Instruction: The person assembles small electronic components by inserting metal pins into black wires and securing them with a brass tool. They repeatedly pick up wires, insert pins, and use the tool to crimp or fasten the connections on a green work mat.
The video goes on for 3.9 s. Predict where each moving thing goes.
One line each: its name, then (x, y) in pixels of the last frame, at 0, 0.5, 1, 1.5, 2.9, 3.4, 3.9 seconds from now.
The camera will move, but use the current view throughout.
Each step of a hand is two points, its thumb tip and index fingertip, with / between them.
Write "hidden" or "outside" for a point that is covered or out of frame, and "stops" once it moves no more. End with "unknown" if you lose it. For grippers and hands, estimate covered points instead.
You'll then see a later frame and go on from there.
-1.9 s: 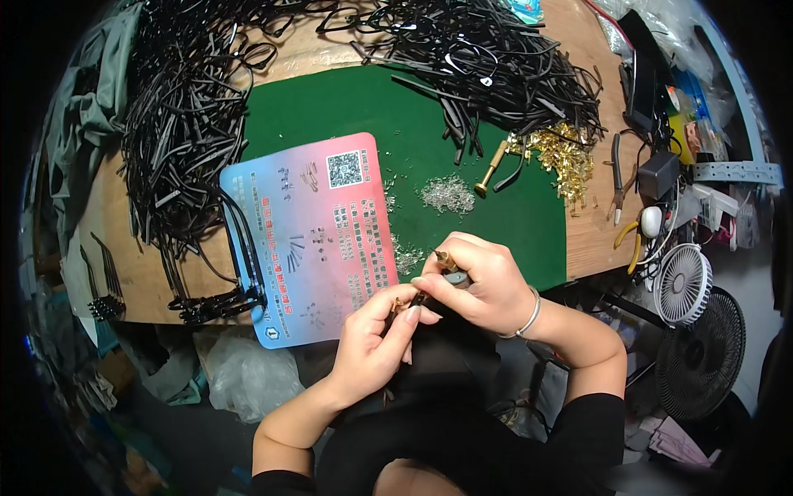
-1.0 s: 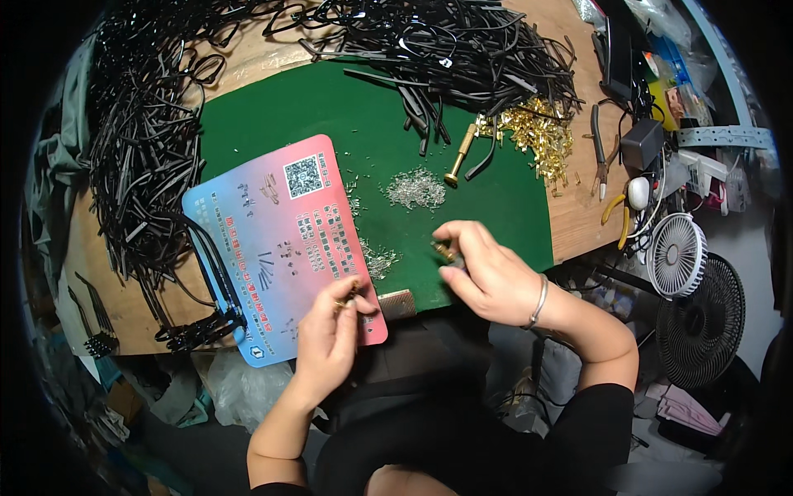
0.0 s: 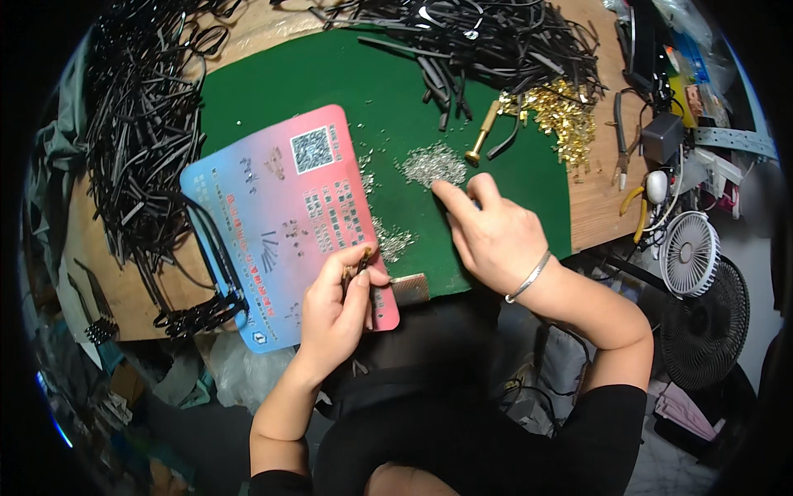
electric screwdriver with brass tip: (475, 203) (401, 274) (397, 276) (397, 267) (437, 202) (448, 228) (459, 257)
black eyeglass frame front: hidden hidden hidden hidden hidden outside (397, 265)
black eyeglass temple arm: (363, 263) (366, 261) (366, 259) (370, 257) (369, 291) (368, 243) (269, 258)
black eyeglass temple arm: (347, 280) (356, 274) (358, 271) (363, 268) (349, 345) (358, 316) (336, 316)
left hand: (362, 275)/(370, 248) (364, 269)/(367, 240) (363, 270)/(367, 239) (365, 270)/(370, 237) (330, 301)/(347, 235) (366, 262)/(369, 263) (324, 251)/(323, 248)
right hand: (459, 223)/(444, 192) (401, 286)/(389, 266) (401, 280)/(376, 257) (397, 268)/(381, 260) (419, 223)/(423, 212) outside (433, 291)/(449, 281)

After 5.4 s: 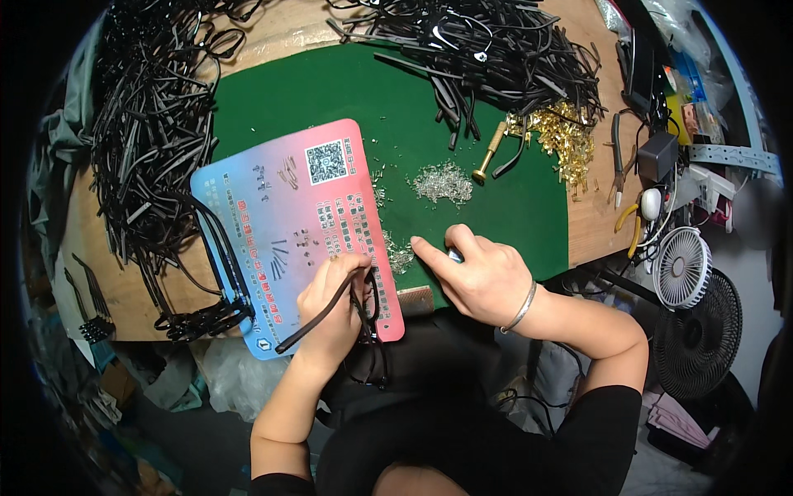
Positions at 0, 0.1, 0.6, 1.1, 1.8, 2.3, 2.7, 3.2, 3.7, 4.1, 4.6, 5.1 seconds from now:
electric screwdriver with brass tip: (454, 255) (454, 256) (443, 257) (417, 263) (420, 265) (416, 261) (415, 257) (438, 249) (449, 251) (441, 257) (451, 279) (429, 307)
black eyeglass frame front: (370, 325) (372, 325) (378, 328) (371, 336) (369, 332) (369, 330) (375, 329) (363, 261) (358, 261) (358, 255) stops
black eyeglass temple arm: (322, 312) (324, 314) (316, 309) (294, 274) (304, 295) (301, 280) (302, 278) (293, 205) (274, 208) (283, 206) (244, 194) (252, 192)
black eyeglass temple arm: (364, 321) (364, 323) (368, 324) (352, 335) (359, 333) (363, 330) (366, 327) (326, 308) (352, 357) (371, 388) (340, 388) (342, 386)
left hand: (355, 267)/(362, 259) (357, 266)/(362, 259) (359, 272)/(367, 258) (362, 266)/(365, 255) (358, 268)/(366, 258) (357, 263)/(363, 256) (363, 262)/(366, 255) (303, 240)/(297, 206) (365, 335)/(373, 327) (380, 332)/(383, 321) (376, 322)/(371, 319) (372, 320)/(371, 321)
right hand: (450, 273)/(423, 242) (449, 275)/(420, 245) (444, 271)/(408, 243) (411, 290)/(386, 269) (414, 293)/(384, 273) (411, 282)/(381, 259) (406, 282)/(381, 254) (445, 273)/(429, 237) (445, 268)/(419, 242) (442, 272)/(413, 247) (437, 301)/(414, 282) (427, 327)/(398, 318)

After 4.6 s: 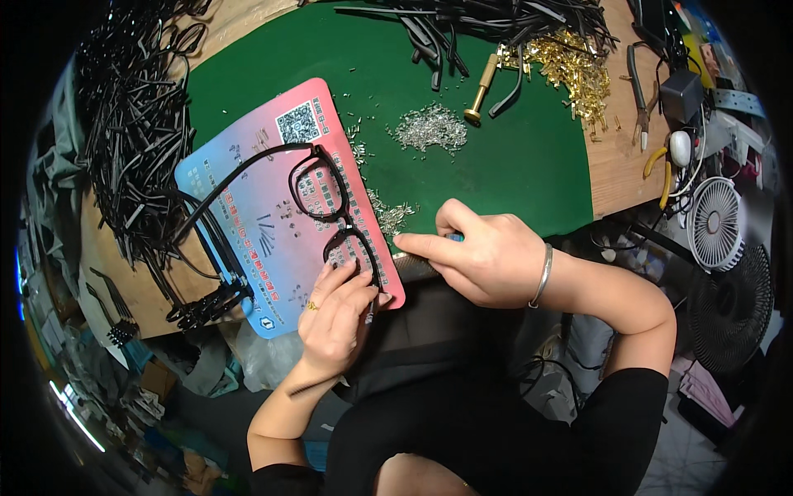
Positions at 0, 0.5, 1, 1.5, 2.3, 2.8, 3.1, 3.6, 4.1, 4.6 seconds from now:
electric screwdriver with brass tip: (454, 238) (432, 272) (406, 280) (421, 273) (441, 230) (434, 228) (440, 227) (550, 76) (568, 144) (448, 247)
black eyeglass frame front: (346, 222) (351, 218) (354, 215) (355, 214) (220, 296) stops
black eyeglass temple arm: (232, 176) (239, 173) (249, 160) (258, 106) (210, 235) (202, 240) stops
black eyeglass temple arm: (347, 363) (349, 361) (358, 356) (322, 345) (152, 290) (155, 280) stops
black eyeglass temple arm: hidden hidden hidden hidden hidden hidden (134, 199) (233, 273) (348, 296) (410, 296)
left hand: (378, 291)/(370, 289) (374, 289)/(371, 291) (381, 287)/(368, 292) (384, 288)/(371, 289) (254, 289)/(225, 275) (134, 230)/(129, 224) (123, 199)/(121, 199) (184, 270)/(170, 261) (339, 286)/(337, 243) (413, 303)/(421, 273)
right hand: (440, 264)/(411, 245) (432, 294)/(397, 286) (420, 287)/(398, 268) (439, 285)/(408, 251) (443, 246)/(421, 218) (433, 247)/(416, 223) (435, 241)/(425, 215) (542, 88)/(554, 78) (543, 159)/(536, 150) (413, 268)/(429, 254)

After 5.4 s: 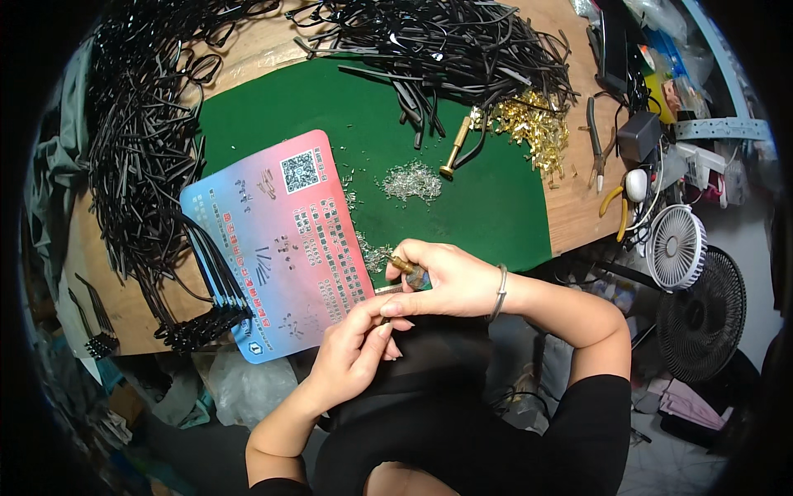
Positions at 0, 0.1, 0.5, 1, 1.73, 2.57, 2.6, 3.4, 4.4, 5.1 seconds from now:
electric screwdriver with brass tip: (414, 274) (412, 270) (451, 225) (445, 226) (386, 290) (377, 286) (377, 286) (418, 266) (485, 107) (430, 265)
black eyeglass temple arm: (387, 322) (381, 322) (355, 280) (347, 294) (355, 281) (356, 280) (356, 280) hidden (362, 307) (364, 317)
black eyeglass temple arm: hidden hidden hidden hidden hidden hidden hidden hidden (382, 284) (383, 307)
left hand: (384, 327)/(397, 297) (376, 323)/(387, 295) (353, 289)/(356, 263) (352, 295)/(354, 271) (357, 286)/(355, 264) (356, 283)/(355, 259) (356, 284)/(354, 260) (488, 134)/(472, 103) (388, 292)/(389, 285) (387, 304)/(398, 283)
right hand: (385, 312)/(396, 275) (390, 303)/(398, 255) (435, 242)/(421, 209) (436, 241)/(416, 210) (390, 303)/(377, 282) (377, 290)/(368, 283) (376, 290)/(367, 282) (412, 280)/(404, 249) (481, 116)/(492, 114) (392, 276)/(390, 263)

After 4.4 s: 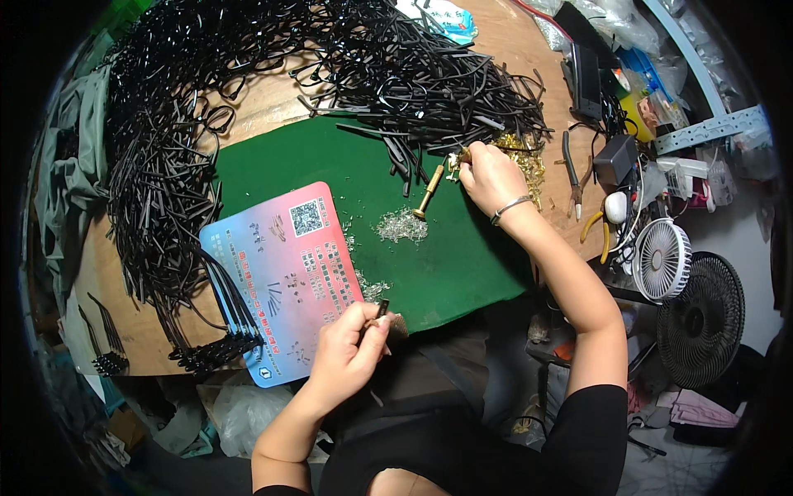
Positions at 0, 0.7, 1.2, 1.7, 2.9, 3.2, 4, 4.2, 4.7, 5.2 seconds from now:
electric screwdriver with brass tip: (468, 155) (419, 296) (419, 306) (431, 283) (386, 312) (379, 314) (374, 308) (390, 305) (396, 278) (387, 110)
black eyeglass frame front: hidden hidden hidden hidden hidden hidden hidden hidden (400, 110) (367, 105)
black eyeglass temple arm: (363, 335) (365, 343) (365, 340) (337, 329) (341, 323) (348, 319) (346, 316) (349, 315) (338, 378) (325, 337)
black eyeglass temple arm: (380, 315) (381, 334) (386, 329) (348, 318) (351, 307) (355, 305) (354, 301) (355, 301) (356, 360) (361, 325)
left hand: (385, 322)/(387, 316) (384, 331)/(394, 314) (385, 333)/(395, 317) (347, 325)/(352, 303) (351, 317)/(353, 296) (353, 314)/(353, 290) (349, 313)/(352, 288) (347, 313)/(350, 283) (330, 309)/(334, 286) (354, 315)/(356, 307)
right hand: (465, 164)/(475, 161) (388, 307)/(386, 296) (388, 307)/(381, 303) (428, 298)/(425, 267) (395, 322)/(377, 301) (383, 325)/(368, 308) (370, 313)/(356, 297) (384, 330)/(366, 304) (397, 293)/(392, 273) (392, 117)/(397, 110)

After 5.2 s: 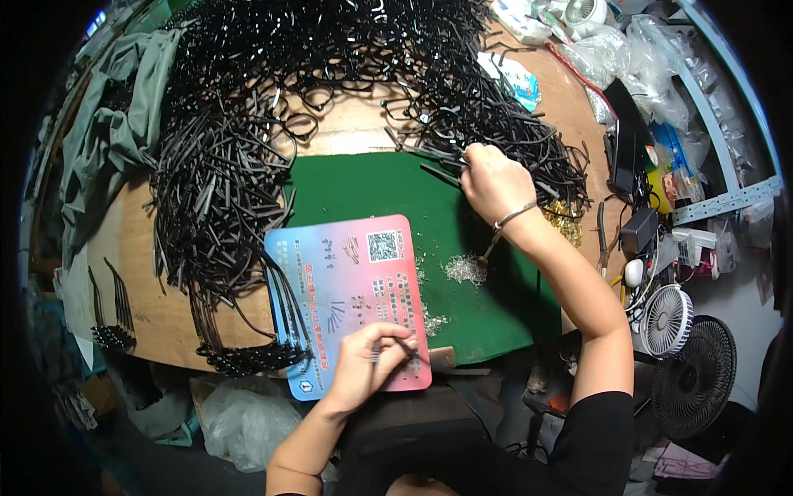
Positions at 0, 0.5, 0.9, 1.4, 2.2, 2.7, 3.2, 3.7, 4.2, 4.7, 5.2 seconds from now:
electric screwdriver with brass tip: (466, 160) (495, 160) (487, 192) (453, 210) (431, 379) (428, 382) (443, 340) (480, 330) (466, 327) (458, 328) (441, 330)
black eyeglass frame front: (450, 151) (471, 160) (456, 210) (443, 224) (418, 363) (416, 366) (419, 366) (406, 378) (407, 377) (401, 382) (403, 382)
black eyeglass temple arm: (374, 360) (396, 361) (369, 375) (363, 380) (305, 376) (323, 343) (325, 341) (365, 374) (370, 380) (336, 329) (347, 364)
black eyeglass temple arm: (411, 352) (406, 344) (374, 386) (368, 376) (315, 344) (326, 337) (326, 336) (351, 349) (354, 359) (342, 315) (344, 337)
left hand: (407, 342)/(409, 335) (396, 323)/(396, 319) (382, 330)/(383, 320) (386, 325)/(388, 313) (375, 330)/(371, 321) (381, 327)/(383, 318) (375, 324)/(377, 319) (394, 330)/(396, 322) stops
right hand: (469, 168)/(474, 162) (496, 168)/(499, 166) (498, 196)/(498, 197) (445, 222)/(461, 216) (433, 379)/(429, 372) (434, 382)/(430, 375) (445, 352)/(440, 325) (477, 347)/(468, 319) (465, 341)/(443, 316) (453, 351)/(431, 329) (435, 355)/(414, 335)

